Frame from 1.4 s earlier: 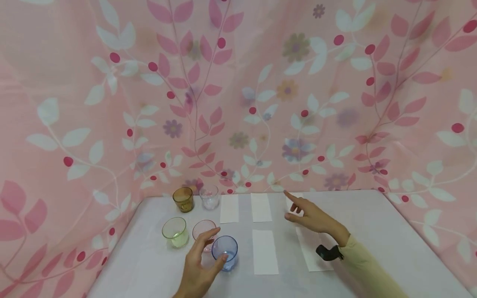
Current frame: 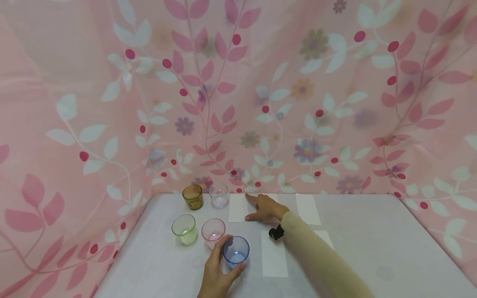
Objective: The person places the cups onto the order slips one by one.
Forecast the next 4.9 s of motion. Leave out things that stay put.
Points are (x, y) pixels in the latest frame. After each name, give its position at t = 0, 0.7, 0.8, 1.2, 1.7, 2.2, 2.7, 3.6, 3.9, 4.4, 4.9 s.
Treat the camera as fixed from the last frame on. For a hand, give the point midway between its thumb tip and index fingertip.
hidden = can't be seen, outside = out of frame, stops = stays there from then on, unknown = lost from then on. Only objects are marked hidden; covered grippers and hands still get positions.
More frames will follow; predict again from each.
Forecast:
blue glass cup: (236, 252) (237, 254) (239, 255) (240, 254) (221, 216) (222, 193) (230, 190) (236, 193) (239, 194) (240, 198) (242, 200)
left hand: (236, 251) (238, 253) (239, 254) (239, 253) (220, 216) (219, 192) (230, 187) (237, 192) (238, 194) (239, 197) (240, 200)

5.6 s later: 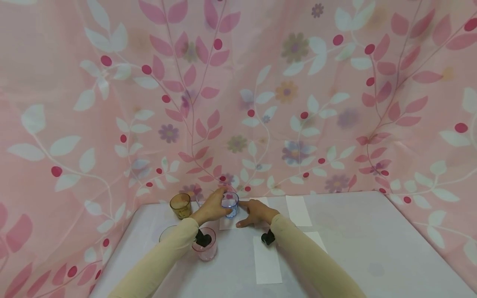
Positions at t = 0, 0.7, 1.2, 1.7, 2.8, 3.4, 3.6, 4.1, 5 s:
green glass cup: (166, 234) (166, 234) (166, 234) (166, 234) (169, 246) stops
left hand: (228, 200) (230, 198) (223, 194) (196, 203) (172, 237) stops
right hand: (235, 215) (235, 216) (235, 216) (235, 216) (236, 216) (236, 214) (240, 207) (266, 206) (268, 212)

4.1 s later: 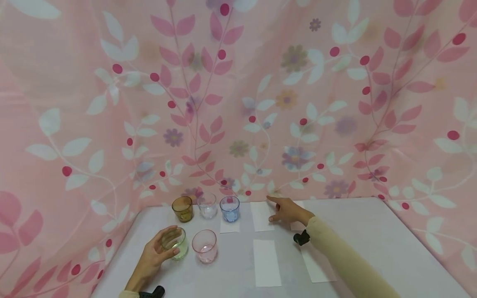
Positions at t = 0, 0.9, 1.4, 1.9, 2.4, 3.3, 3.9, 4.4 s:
green glass cup: (175, 243) (175, 243) (169, 243) (162, 232) (184, 202) (227, 180) (250, 189) (262, 200)
left hand: (174, 240) (174, 240) (168, 239) (159, 228) (183, 198) (228, 177) (252, 186) (264, 195)
right hand: (266, 209) (268, 215) stops

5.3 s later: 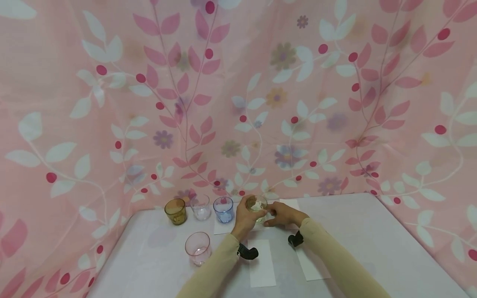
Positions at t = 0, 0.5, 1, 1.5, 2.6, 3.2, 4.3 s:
left hand: (259, 205) (257, 203) (255, 204) (252, 205) (235, 213) (208, 233) (203, 242)

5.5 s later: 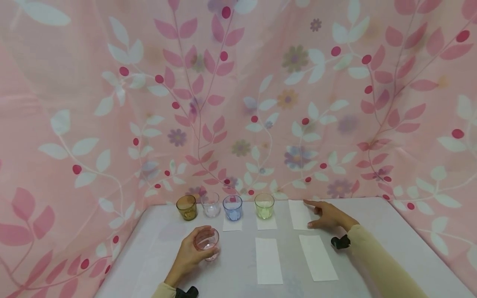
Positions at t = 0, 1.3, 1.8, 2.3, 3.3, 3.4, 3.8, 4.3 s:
pink glass cup: (207, 243) (208, 243) (213, 229) (241, 199) (282, 193) (287, 195) (298, 203) (301, 208)
left hand: (212, 239) (209, 241) (215, 227) (242, 198) (285, 191) (290, 192) (300, 199) (304, 202)

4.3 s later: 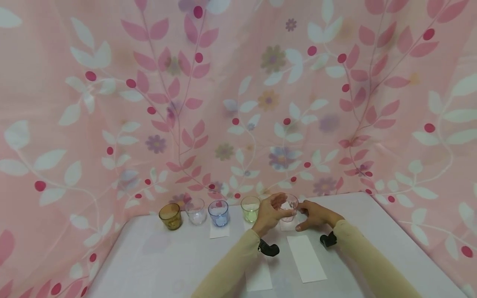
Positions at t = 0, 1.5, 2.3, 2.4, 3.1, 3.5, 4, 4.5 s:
left hand: (290, 203) (290, 203) (284, 194) (282, 192) (214, 184) (170, 199) (162, 215) (163, 215)

